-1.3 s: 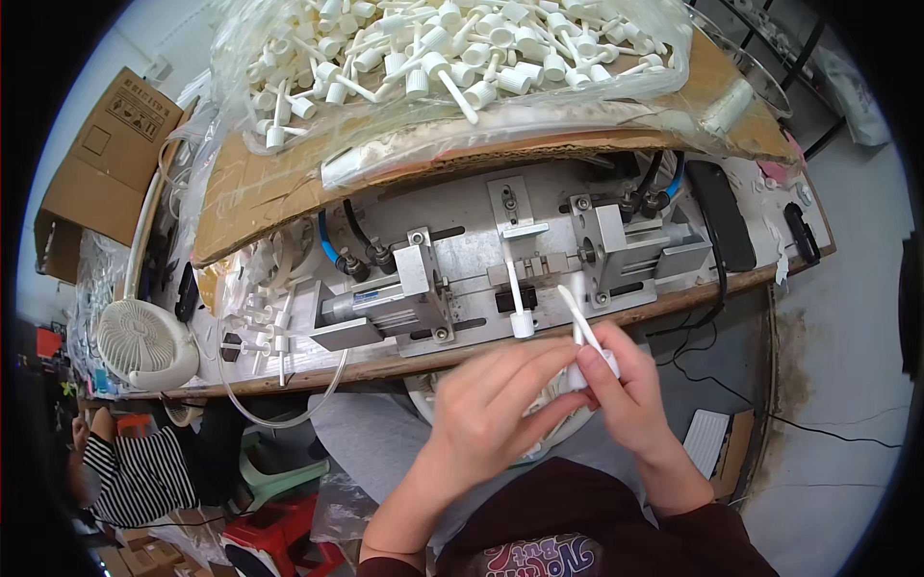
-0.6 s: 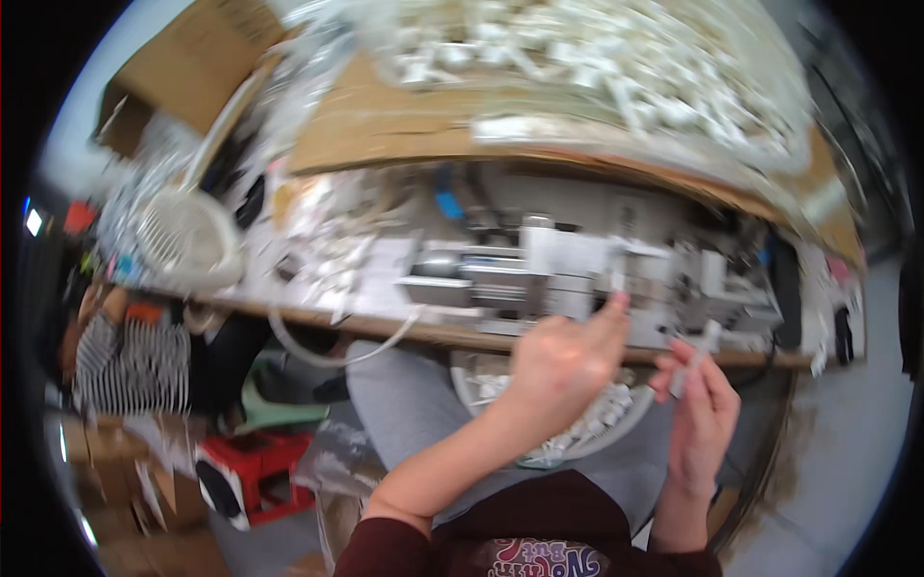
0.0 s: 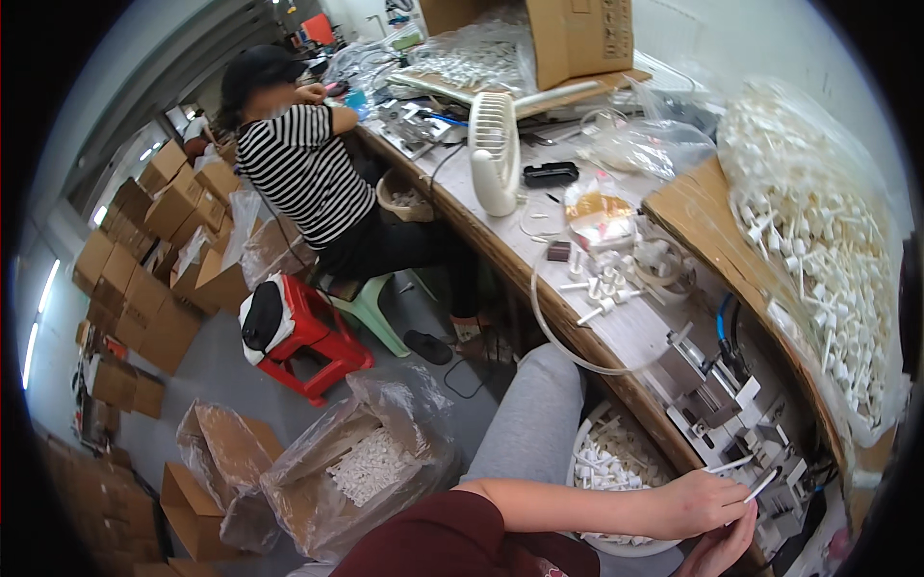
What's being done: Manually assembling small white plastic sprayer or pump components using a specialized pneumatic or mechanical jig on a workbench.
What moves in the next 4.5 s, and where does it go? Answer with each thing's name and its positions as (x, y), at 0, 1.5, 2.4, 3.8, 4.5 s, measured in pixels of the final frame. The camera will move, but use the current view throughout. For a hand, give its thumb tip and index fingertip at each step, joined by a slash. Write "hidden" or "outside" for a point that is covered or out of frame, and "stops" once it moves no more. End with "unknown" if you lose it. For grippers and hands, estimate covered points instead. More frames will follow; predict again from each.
white plastic nozzle with long stem: (759, 486) (713, 457) (751, 437) hidden hidden
left hand: (723, 522)/(734, 509) (683, 485)/(700, 474) (717, 473)/(733, 463) (780, 416)/(797, 402) (826, 325)/(837, 323)
right hand: (751, 504)/(735, 497) (610, 503)/(618, 477) (639, 534)/(657, 520) outside (848, 373)/(859, 362)

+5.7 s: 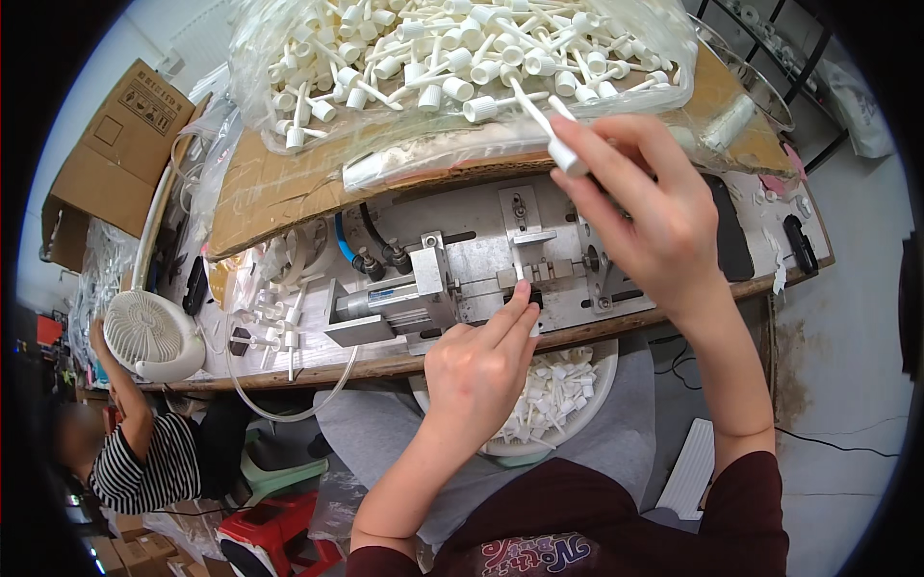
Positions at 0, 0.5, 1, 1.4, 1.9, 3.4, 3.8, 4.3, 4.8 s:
white plastic nozzle with long stem: (550, 133) (510, 312) (491, 312) (486, 315) (518, 281) hidden hidden hidden hidden
white plastic nozzle with long stem: (566, 113) (540, 326) (518, 277) (522, 296) hidden hidden hidden hidden hidden
white plastic nozzle with long stem: hidden hidden hidden hidden hidden (472, 312) (514, 281) (518, 272) (523, 277)
handful of white plastic nozzles: hidden hidden hidden hidden hidden hidden hidden (531, 72) (573, 8)
left hand: (530, 341)/(531, 310) (529, 362)/(511, 319) (508, 365)/(494, 329) (496, 365)/(492, 328) (524, 344)/(528, 316) (490, 371)/(472, 328) (523, 350)/(522, 319) (529, 338)/(528, 314) (534, 349)/(533, 323)
right hand: (573, 180)/(565, 128) (551, 364)/(547, 324) (524, 341)/(523, 313) (532, 297)/(537, 263) (476, 115)/(507, 104) (532, 336)/(529, 310) (550, 48)/(535, 15) (540, 70)/(520, 41) outside

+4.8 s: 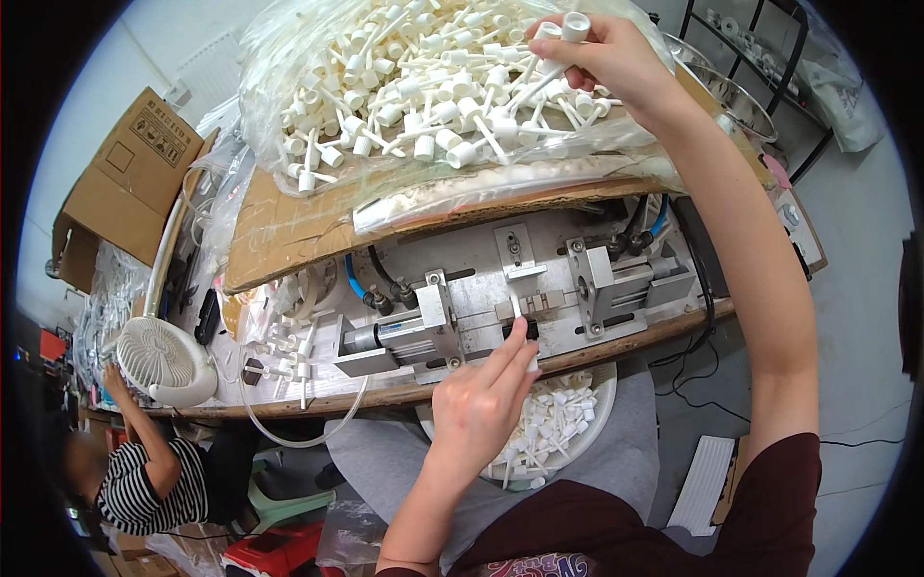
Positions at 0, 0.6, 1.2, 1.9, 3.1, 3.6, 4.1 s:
white plastic nozzle with long stem: hidden (494, 320) (514, 311) (517, 322) hidden hidden hidden
handful of white plastic nozzles: (552, 52) (549, 371) (619, 350) (587, 378) (620, 367) (604, 351) (519, 324)
white plastic nozzle with long stem: hidden hidden hidden hidden (523, 336) (514, 300) (533, 429)
left hand: (531, 374)/(528, 350) (504, 380)/(485, 322) (518, 372)/(521, 345) (568, 409)/(562, 374) (536, 385)/(536, 357) (525, 362)/(524, 340) (529, 457)/(532, 436)
right hand: (530, 46)/(526, 43) (521, 370)/(498, 340) (613, 315)/(589, 334) (565, 346)/(567, 369) (595, 359)/(585, 317) (602, 394)/(605, 317) (541, 372)/(531, 351)

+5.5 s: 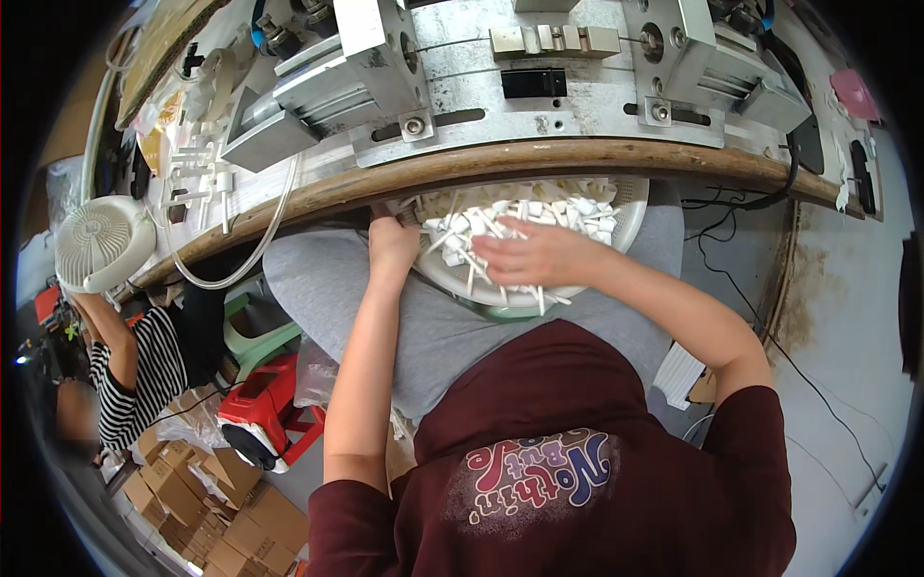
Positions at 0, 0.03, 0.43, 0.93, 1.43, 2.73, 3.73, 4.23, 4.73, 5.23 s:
white plastic basket of parts: (520, 242) (521, 244) (515, 236) (534, 211) (526, 198) (525, 202) (477, 248) stops
left hand: (402, 213)/(382, 191) (401, 214)/(382, 192) (403, 214)/(386, 216) (419, 177)/(405, 166) (435, 155)/(413, 131) (432, 216)/(400, 192) unknown
right hand: (511, 275)/(498, 270) (511, 267)/(500, 262) (531, 212)/(511, 189) (571, 309)/(564, 282) (536, 204)/(537, 203) (572, 294)/(567, 282) (554, 290)/(553, 265) (551, 292)/(553, 261) (559, 285)/(557, 268) (559, 285)/(556, 259)

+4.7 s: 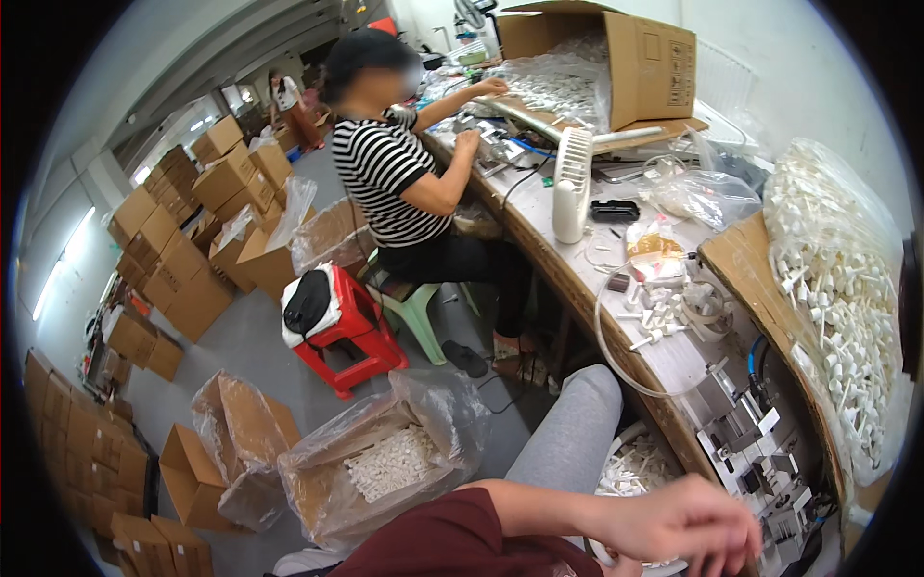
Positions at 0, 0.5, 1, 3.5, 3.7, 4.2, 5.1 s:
left hand: (732, 543)/(745, 549) outside unknown
right hand: (601, 557)/(610, 549) (594, 558)/(607, 547) (606, 549)/(619, 538) (588, 564)/(602, 554) (649, 538)/(662, 527) (837, 389)/(856, 352) (861, 349)/(859, 356)

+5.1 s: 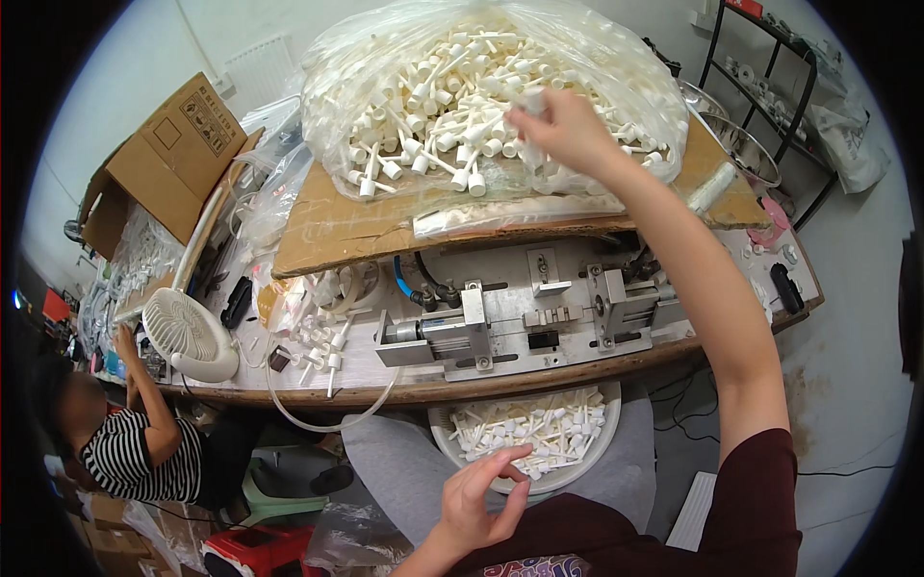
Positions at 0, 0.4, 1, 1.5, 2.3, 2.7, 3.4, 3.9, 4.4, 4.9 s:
handful of white plastic nozzles: (531, 118) (581, 235) (631, 345) (618, 363) (622, 369) (619, 368) (652, 383) (630, 356) (590, 343) (584, 343)
left hand: (523, 481)/(509, 450) (513, 376)/(503, 322) (546, 379)/(547, 353) (548, 370)/(550, 346) (545, 371)/(548, 346) (583, 405)/(586, 379) (545, 371)/(548, 348) (579, 388)/(569, 344) (553, 414)/(522, 359) (548, 402)/(522, 351)
right hand: (509, 121)/(520, 125) (572, 186)/(560, 205) (623, 322)/(607, 345) (608, 335)/(598, 361) (610, 351)/(582, 371) (605, 355)/(579, 366) (601, 388)/(597, 369) (636, 377)/(627, 353) (593, 372)/(596, 350) (587, 362)/(591, 340)

